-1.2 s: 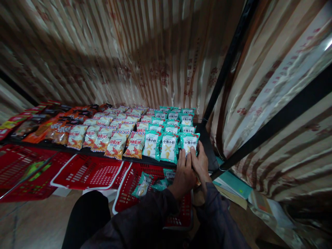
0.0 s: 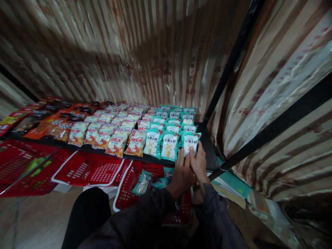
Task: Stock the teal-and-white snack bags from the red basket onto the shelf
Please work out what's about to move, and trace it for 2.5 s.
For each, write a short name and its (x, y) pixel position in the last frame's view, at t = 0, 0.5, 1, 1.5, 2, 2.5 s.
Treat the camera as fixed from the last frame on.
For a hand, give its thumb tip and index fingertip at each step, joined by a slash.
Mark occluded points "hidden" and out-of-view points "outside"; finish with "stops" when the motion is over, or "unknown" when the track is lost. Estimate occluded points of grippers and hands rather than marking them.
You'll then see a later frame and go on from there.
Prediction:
left hand: (188, 169)/(190, 152) (171, 169)/(176, 155) (173, 170)/(177, 156) (157, 166)/(161, 154) (140, 161)/(140, 148) (140, 155)/(138, 146)
right hand: (192, 148)/(198, 140) (191, 149)/(198, 141) (189, 150)/(199, 141) (178, 159)/(186, 146) (152, 165)/(151, 153) (149, 162)/(148, 150)

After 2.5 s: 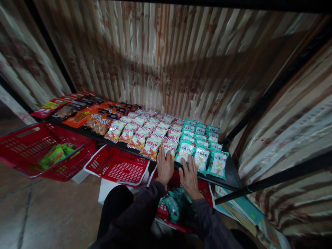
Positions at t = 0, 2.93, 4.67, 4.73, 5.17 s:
teal-and-white snack bag: hidden (184, 191) (190, 180) (189, 181) (187, 189)
left hand: (170, 160)/(170, 151) (180, 183)/(178, 187) (178, 178)/(175, 177) (176, 176)/(175, 176) (175, 169)/(174, 171)
right hand: (181, 169)/(182, 158) (194, 184)/(193, 192) (196, 196)/(195, 195) (194, 197)/(194, 197) (183, 209)/(183, 213)

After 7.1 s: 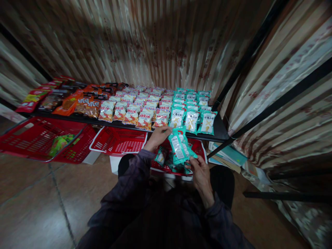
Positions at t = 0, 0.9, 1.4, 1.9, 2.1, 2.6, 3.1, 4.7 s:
teal-and-white snack bag: (181, 147) (179, 146) (181, 143) (185, 140) (185, 139) (187, 141) (185, 143) (182, 141)
left hand: (173, 131)/(173, 133) (173, 127)/(171, 131) (174, 125)/(173, 128) (174, 127)/(173, 125) (173, 127)/(171, 126) stops
right hand: (190, 157)/(191, 159) (191, 155)/(191, 158) (193, 150)/(194, 155) (199, 148)/(200, 149) (200, 149)/(201, 149) (196, 158)/(193, 156) (189, 162)/(184, 158) (196, 151)/(198, 152)

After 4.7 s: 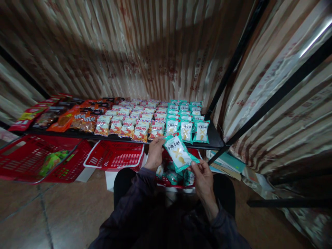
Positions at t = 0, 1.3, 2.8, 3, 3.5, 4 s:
teal-and-white snack bag: (178, 152) (187, 154) (195, 158) (198, 156) stops
right hand: (192, 162)/(195, 163) (198, 160)/(199, 160) (203, 157)/(203, 152) (205, 156)/(205, 152) stops

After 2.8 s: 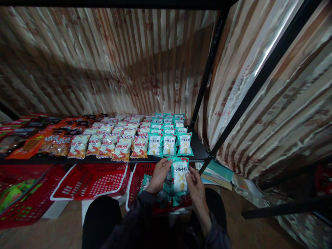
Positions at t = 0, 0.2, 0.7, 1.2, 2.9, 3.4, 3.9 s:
teal-and-white snack bag: (180, 176) (183, 173) (181, 172) (180, 173) (193, 126) (196, 118) (196, 118)
left hand: (174, 161)/(173, 161) (178, 166)/(175, 164) (181, 171)/(176, 164) (180, 171)/(177, 163) (193, 126)/(191, 124) (196, 119)/(193, 117) unknown
right hand: (187, 174)/(189, 167) (190, 172)/(191, 167) (189, 172)/(189, 166) (189, 173)/(189, 168) (200, 127)/(200, 126) (202, 119)/(204, 118) (201, 118)/(201, 119)

